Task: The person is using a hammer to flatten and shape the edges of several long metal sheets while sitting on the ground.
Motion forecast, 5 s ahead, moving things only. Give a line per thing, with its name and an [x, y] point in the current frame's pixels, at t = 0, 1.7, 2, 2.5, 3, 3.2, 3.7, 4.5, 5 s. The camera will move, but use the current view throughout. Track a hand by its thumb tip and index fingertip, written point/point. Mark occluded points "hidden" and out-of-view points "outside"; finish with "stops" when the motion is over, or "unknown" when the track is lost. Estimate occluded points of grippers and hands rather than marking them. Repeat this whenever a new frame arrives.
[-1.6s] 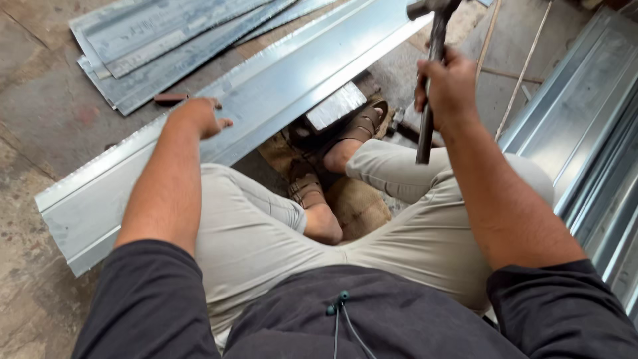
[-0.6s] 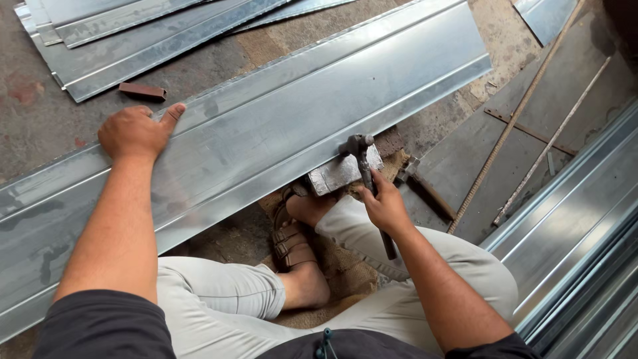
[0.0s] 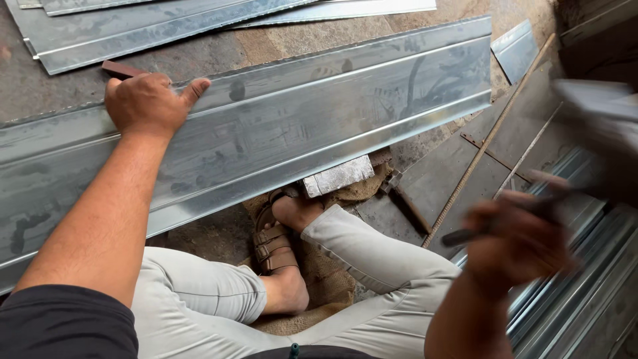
ball-peen hammer: [563, 194] [534, 186] [378, 199] [472, 259] [590, 289] [366, 194] [373, 192] [435, 176] [375, 195]
long ribbed galvanized metal sheet: [219, 148] [199, 153] [191, 151] [182, 156] [171, 155] [169, 158] [173, 165] [180, 162] [179, 176]
left hand: [209, 91]/[163, 111] [174, 94]/[138, 109] [169, 92]/[129, 103] [154, 97]/[116, 109] [137, 98]/[99, 116] [134, 101]/[93, 101] [143, 117]/[106, 114] [233, 111]/[192, 91] [227, 107]/[194, 83]
right hand: [557, 229]/[547, 186] [482, 218]/[489, 202] [361, 211]/[363, 193] [406, 227]/[408, 204] [513, 265]/[531, 238] [369, 207]/[373, 194] [374, 205]/[380, 195] [426, 210]/[438, 191] [373, 204]/[374, 194]

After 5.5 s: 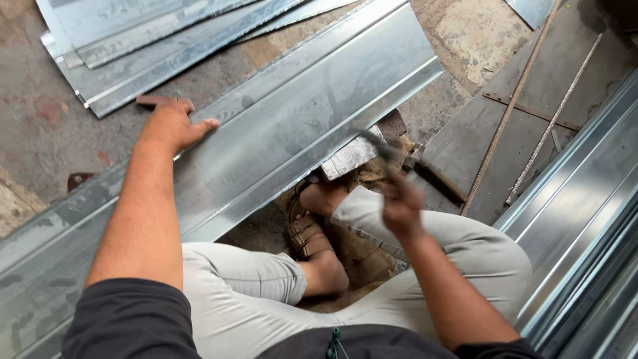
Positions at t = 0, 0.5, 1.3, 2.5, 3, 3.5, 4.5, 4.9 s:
ball-peen hammer: [392, 170] [466, 191] [366, 176] [367, 167] [359, 185] [410, 179] [513, 165] [372, 156]
long ribbed galvanized metal sheet: [189, 189] [183, 190] [164, 213] [148, 216] [141, 222] [137, 226] [120, 232] [110, 239]
left hand: [215, 128]/[190, 114] [232, 124]/[204, 103] [232, 136]/[204, 115] [222, 140]/[200, 108] [209, 143]/[193, 115] [217, 143]/[202, 112] [206, 143]/[191, 115] [216, 140]/[191, 115]
right hand: [391, 182]/[389, 172] [388, 185]/[395, 167] [369, 185]/[371, 170] [367, 183]/[373, 166] [362, 195]/[369, 180] [378, 186]/[382, 171] [452, 191]/[467, 165] [375, 180]/[379, 166]

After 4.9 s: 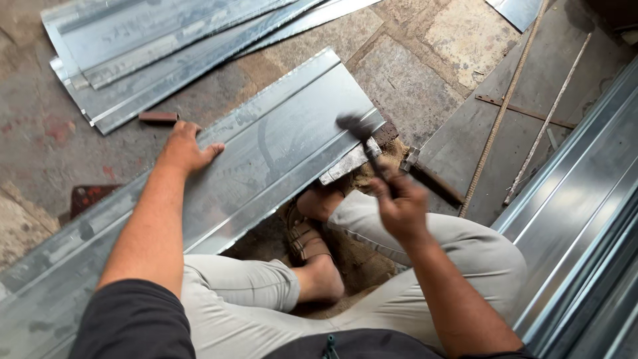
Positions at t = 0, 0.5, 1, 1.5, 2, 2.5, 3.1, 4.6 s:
ball-peen hammer: [373, 160] [369, 178] [356, 185] [445, 186] [544, 183] [474, 152] [518, 157] [381, 161]
long ribbed galvanized metal sheet: [128, 249] [124, 256] [118, 259] [115, 263] [112, 265] [106, 266] [97, 267] [104, 269]
left hand: [225, 152]/[200, 129] [222, 156]/[202, 129] [231, 158]/[202, 127] [231, 166]/[201, 126] [235, 172]/[201, 128] [232, 171]/[210, 124] [226, 176]/[208, 129] [221, 174]/[199, 135]
right hand: [376, 184]/[380, 170] [373, 188]/[375, 179] [361, 192]/[363, 185] [403, 191]/[401, 175] [458, 195]/[458, 181] [451, 191]/[446, 161] [472, 190]/[473, 159] [377, 176]/[379, 175]

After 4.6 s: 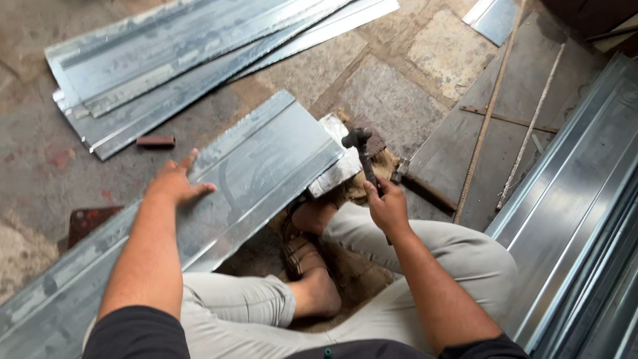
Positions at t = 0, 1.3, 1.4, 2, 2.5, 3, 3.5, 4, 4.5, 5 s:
ball-peen hammer: [368, 170] [439, 102] [494, 109] [453, 117] [473, 108] [413, 103] [373, 132] [355, 159] [342, 180] [354, 178]
long ribbed galvanized metal sheet: [95, 289] [106, 266] [105, 265] [105, 272] [104, 270] [108, 273] [105, 271] [105, 276] [107, 278] [110, 275]
left hand: [212, 189]/[190, 152] [305, 138]/[304, 114] [306, 138]/[304, 114] [308, 139]/[305, 114] [309, 138]/[306, 113] [310, 138]/[306, 113] [310, 139]/[302, 115] [310, 141]/[301, 118] stops
right hand: [365, 185]/[367, 183] [435, 140]/[427, 134] [456, 147]/[451, 130] [422, 152]/[423, 137] [432, 154]/[433, 132] [408, 150]/[408, 131] [377, 165]/[380, 148] [365, 182]/[365, 170] [352, 192]/[352, 179] [350, 199]/[351, 187]

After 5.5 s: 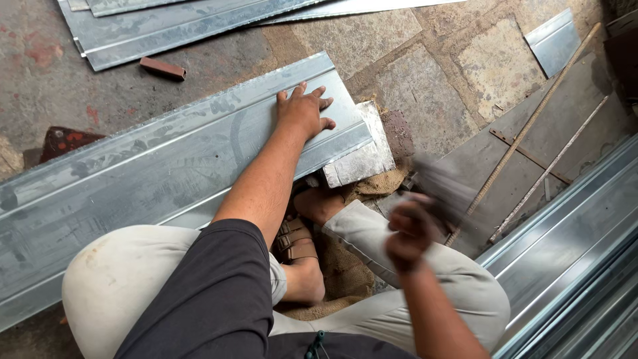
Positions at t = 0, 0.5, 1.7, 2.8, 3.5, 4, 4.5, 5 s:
ball-peen hammer: [434, 199] [356, 183] [470, 168] [463, 153] [571, 209] [512, 152] [423, 156] [388, 174]
long ribbed galvanized metal sheet: [85, 214] [73, 219] [105, 194] [112, 194] [120, 188] [118, 187] [120, 187] [124, 188]
left hand: [336, 130]/[331, 103] [244, 103]/[227, 80] [231, 103]/[202, 96] [242, 99]/[214, 94] [251, 98]/[224, 94] [257, 97]/[229, 95] [259, 95]/[233, 92] [263, 92]/[236, 90]
right hand: [388, 211]/[392, 195] [354, 200]/[358, 201] [449, 201]/[455, 185] [440, 190]/[449, 175] [471, 209]/[478, 188] [462, 198]/[474, 175] [417, 190]/[427, 174] [386, 194]/[392, 180]

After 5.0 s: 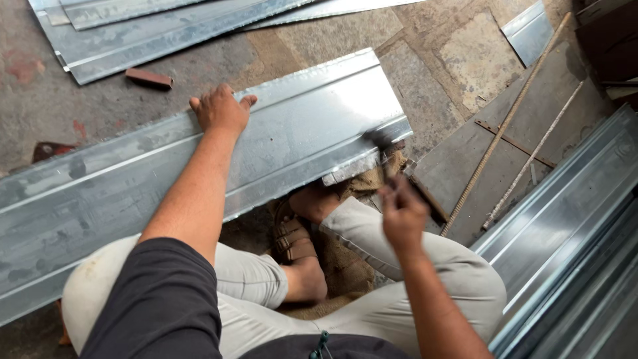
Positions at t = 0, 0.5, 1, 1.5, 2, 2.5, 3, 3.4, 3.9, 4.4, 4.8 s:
ball-peen hammer: [386, 170] [359, 192] [537, 189] [443, 157] [401, 163] [370, 178] [354, 192] [478, 204] [482, 183] [481, 187] [417, 162]
long ribbed galvanized metal sheet: [122, 199] [124, 197] [128, 194] [125, 193] [134, 187] [139, 190] [141, 187] [145, 188] [146, 188] [147, 186] [144, 183]
left hand: [256, 96]/[229, 96] [261, 97]/[235, 92] [215, 117]/[185, 111] [217, 115]/[188, 109] [230, 108]/[201, 105] [234, 106]/[205, 103] [236, 106]/[207, 103] [236, 108]/[209, 105] [235, 104]/[207, 101] [214, 118]/[185, 110] [208, 114]/[179, 114]
right hand: [385, 188]/[389, 175] [362, 207]/[364, 197] [473, 214]/[481, 191] [433, 199]/[435, 179] [399, 192]/[401, 180] [373, 198]/[377, 186] [364, 208]/[363, 197] [426, 210]/[433, 190] [436, 198]/[438, 185] [433, 206]/[444, 188] [412, 193]/[409, 180]

